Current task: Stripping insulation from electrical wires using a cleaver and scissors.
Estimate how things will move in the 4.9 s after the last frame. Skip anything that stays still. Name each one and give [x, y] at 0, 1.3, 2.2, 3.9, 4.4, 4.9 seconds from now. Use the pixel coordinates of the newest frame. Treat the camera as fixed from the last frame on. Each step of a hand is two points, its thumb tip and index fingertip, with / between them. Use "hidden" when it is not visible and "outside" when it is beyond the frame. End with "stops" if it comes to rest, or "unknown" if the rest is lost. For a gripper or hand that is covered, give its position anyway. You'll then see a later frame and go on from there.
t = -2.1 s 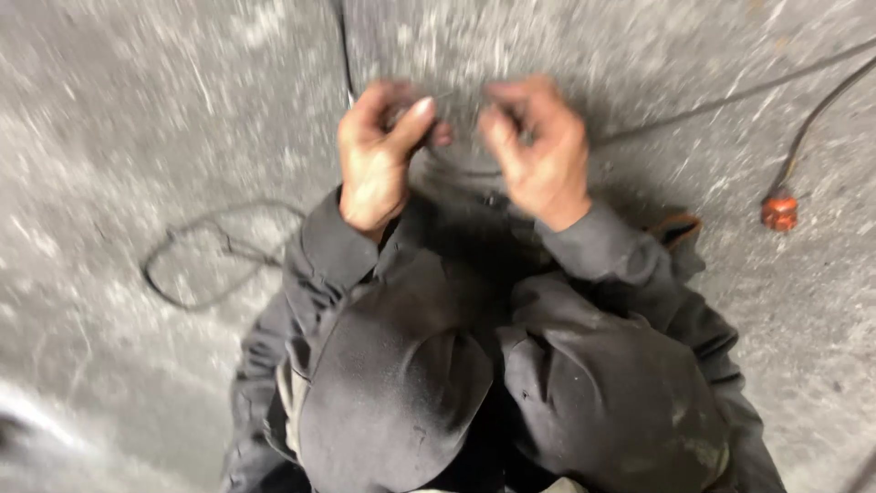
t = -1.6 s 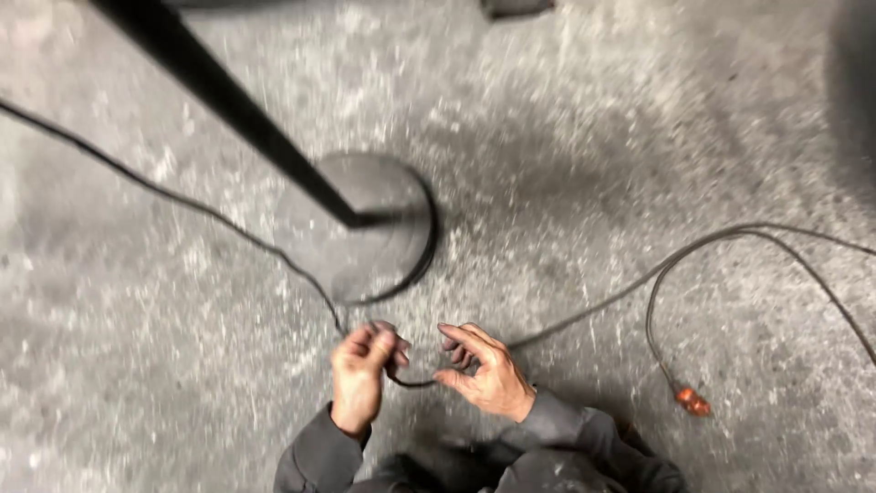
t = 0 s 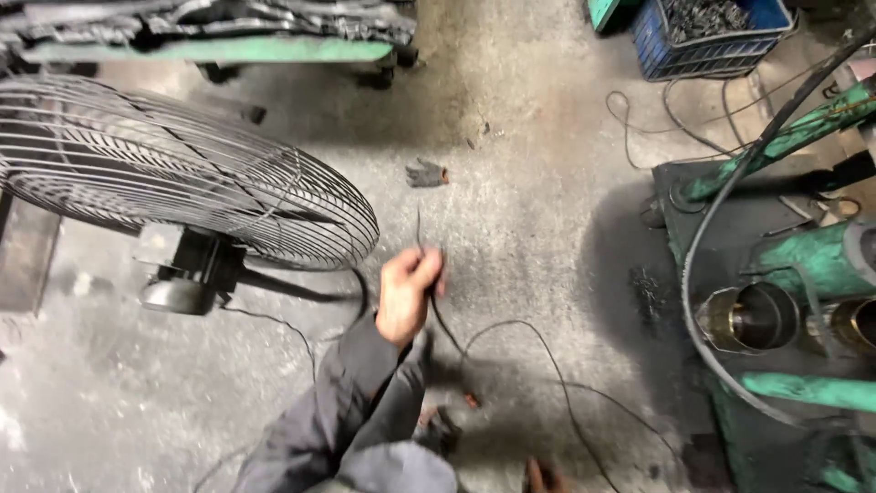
grey power cord with orange plug: [452, 337] [492, 157] hidden outside outside outside
left hand: [436, 255]/[440, 270] [458, 115]/[453, 122] [500, 27]/[500, 38] outside outside outside
right hand: [538, 451]/[538, 453] [680, 159]/[685, 165] outside unknown

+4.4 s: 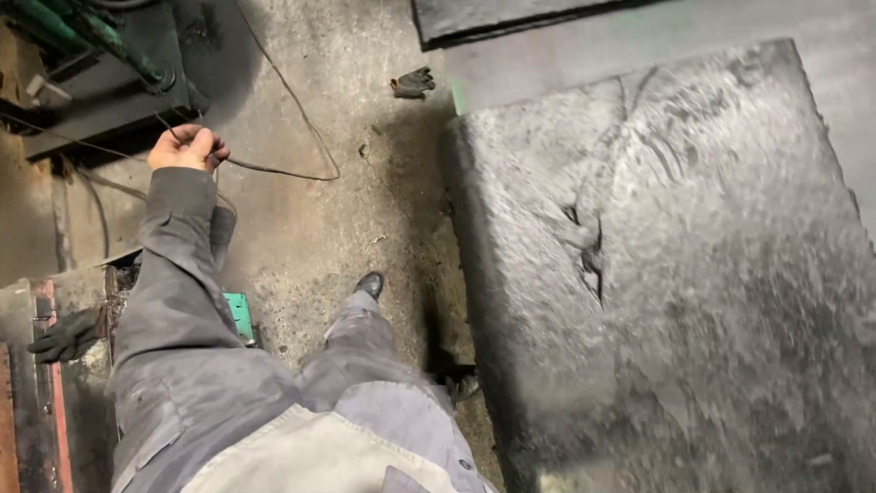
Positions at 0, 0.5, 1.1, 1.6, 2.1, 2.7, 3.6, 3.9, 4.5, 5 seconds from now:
grey power cord with orange plug: [274, 171] [123, 49] outside outside outside outside outside outside outside outside
left hand: [203, 129]/[197, 128] outside outside outside outside outside outside outside outside outside

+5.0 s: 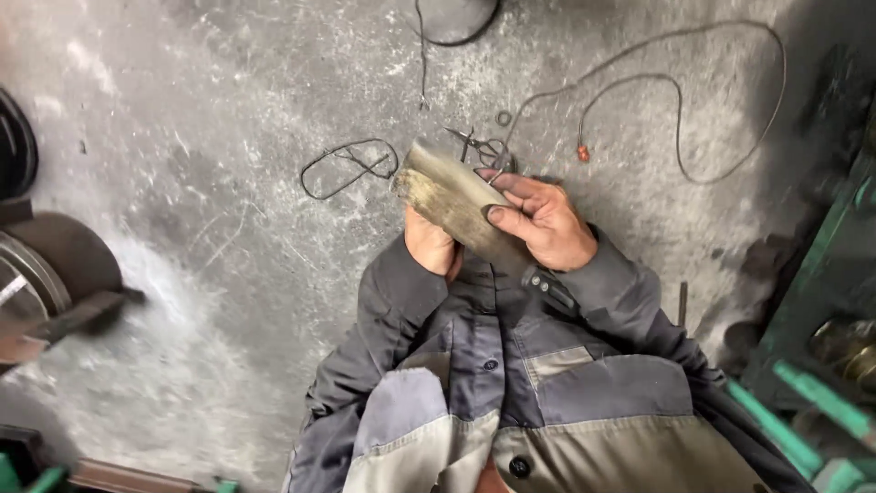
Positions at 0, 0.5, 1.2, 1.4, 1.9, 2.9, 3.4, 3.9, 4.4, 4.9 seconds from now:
grey power cord with orange plug: [602, 66] [591, 43] [474, 99] [462, 91] [482, 97] [488, 113] stops
steel cleaver with black handle: [468, 212] [528, 135] [496, 66] [482, 60] [491, 57] [547, 80] [500, 81] [511, 75] [512, 83] [499, 79]
left hand: [471, 203]/[475, 181] [533, 145]/[536, 134] [490, 60]/[493, 60] [477, 41]/[481, 41] [495, 54]/[496, 44] [508, 68]/[509, 68] [507, 70]/[516, 74] [506, 85]/[504, 88] [504, 75]/[506, 73] [506, 82]/[508, 73]
right hand: [496, 215]/[482, 179] [548, 139]/[548, 135] [509, 67]/[508, 56] [494, 64]/[497, 42] [501, 66]/[502, 45] [553, 83]/[555, 81] [509, 87]/[511, 76] [520, 83]/[522, 80] [522, 93]/[529, 76] [508, 86]/[509, 72]

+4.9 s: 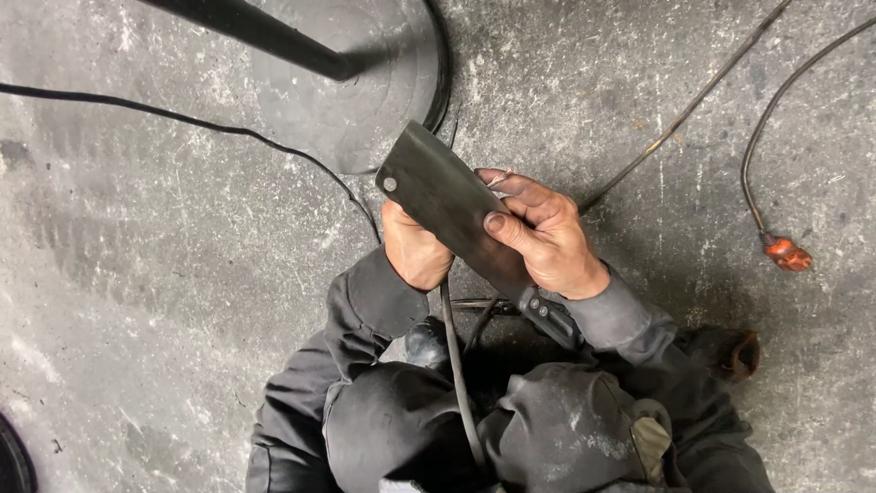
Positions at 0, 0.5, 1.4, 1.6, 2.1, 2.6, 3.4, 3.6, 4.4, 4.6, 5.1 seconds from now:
grey power cord with orange plug: [450, 336] [459, 340] [438, 331] [443, 335] [452, 335] [456, 332] [452, 332] [444, 338] [430, 355] stops
steel cleaver with black handle: [458, 212] [482, 173] [458, 213] [464, 204] [472, 218] [464, 215] [626, 266] [544, 239] [450, 251] stops
left hand: [478, 212]/[472, 190] [495, 215]/[495, 199] [465, 207]/[487, 188] [471, 211]/[481, 206] [470, 202]/[467, 199] [482, 213]/[485, 192] [451, 219]/[462, 196] [459, 231]/[465, 197] [452, 252]/[459, 225] [458, 257]/[456, 222] [454, 254]/[458, 236]
right hand: [490, 220]/[479, 180] [533, 183]/[531, 171] [490, 220]/[487, 196] [496, 210]/[496, 195] [502, 223]/[496, 170] [492, 216]/[488, 192] [634, 220]/[610, 187] [564, 236]/[562, 194] [463, 250]/[457, 223] [465, 251]/[460, 226] [468, 254]/[458, 233]

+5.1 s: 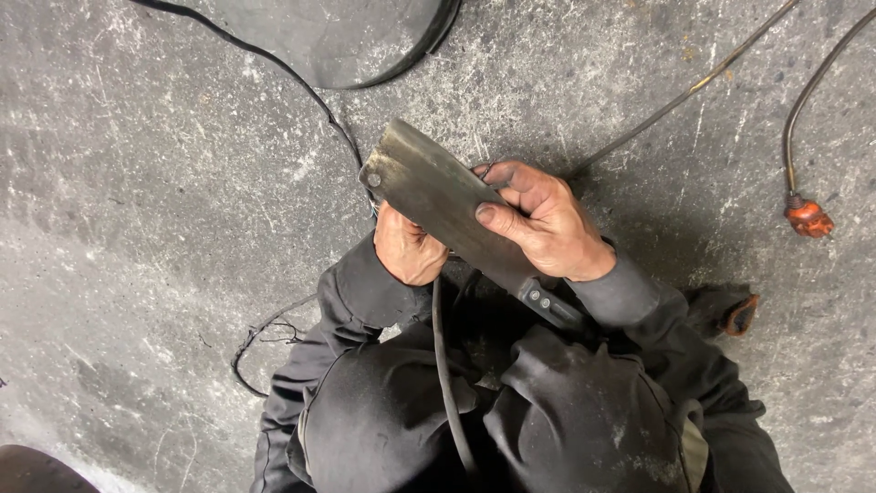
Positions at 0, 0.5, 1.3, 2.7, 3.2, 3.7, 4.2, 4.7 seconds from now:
grey power cord with orange plug: [438, 336] [439, 351] [409, 327] [431, 331] [455, 317] [495, 220] [556, 95] [536, 113]
steel cleaver with black handle: [454, 208] [650, 150] [445, 217] [464, 204] [729, 169] [665, 169] stops
black fan cable with exposed wires: [294, 75] [294, 75] [294, 75] [294, 75] [294, 75] [294, 75] [329, 128] [350, 159]
left hand: [469, 210]/[475, 188] [495, 248]/[503, 235] [430, 200]/[439, 179] [456, 201]/[469, 192] [439, 186]/[448, 176] [373, 70]/[383, 69] unknown
right hand: [484, 210]/[473, 183] [649, 98]/[626, 110] [470, 221]/[458, 194] [490, 203]/[468, 163] [754, 120]/[729, 101] [650, 177]/[678, 142] [548, 137]/[535, 109] [514, 183]/[527, 138]

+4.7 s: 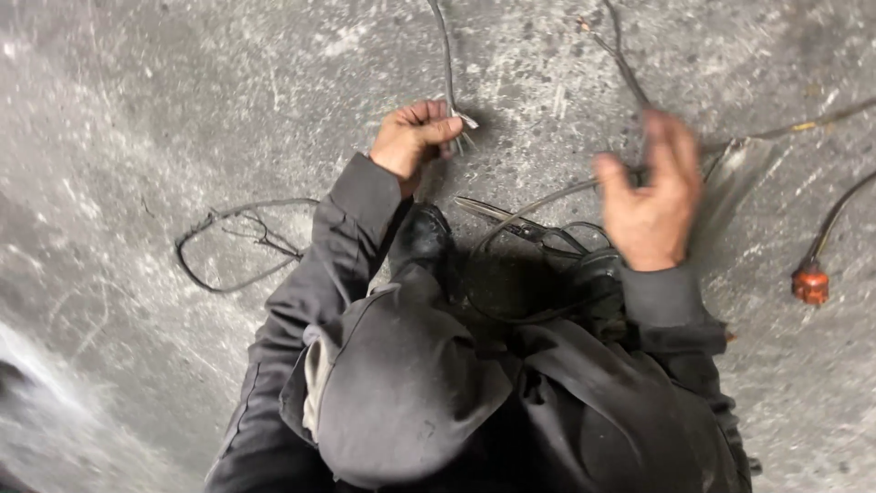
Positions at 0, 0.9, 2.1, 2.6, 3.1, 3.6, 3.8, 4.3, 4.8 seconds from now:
grey power cord with orange plug: [637, 93] [690, 162] [690, 162] [690, 162] [690, 162] [690, 162] [690, 162] [690, 162] [640, 39]
black fan cable with exposed wires: [448, 66] [509, 94] outside outside outside [395, 17] outside outside outside
left hand: [454, 126]/[453, 118] [488, 153]/[488, 145] [565, 149]/[569, 148] [553, 122]/[551, 116] [552, 136]/[559, 123] [553, 175]/[558, 165] [536, 147]/[542, 127] [504, 82]/[513, 67] [509, 91]/[526, 72]
right hand: [597, 164]/[639, 121] [555, 217]/[555, 215] [610, 160]/[611, 145] [591, 148]/[610, 114] [616, 135]/[631, 99] [619, 141]/[630, 107] [615, 185]/[626, 166] [624, 155]/[656, 125] [619, 52]/[652, 7]

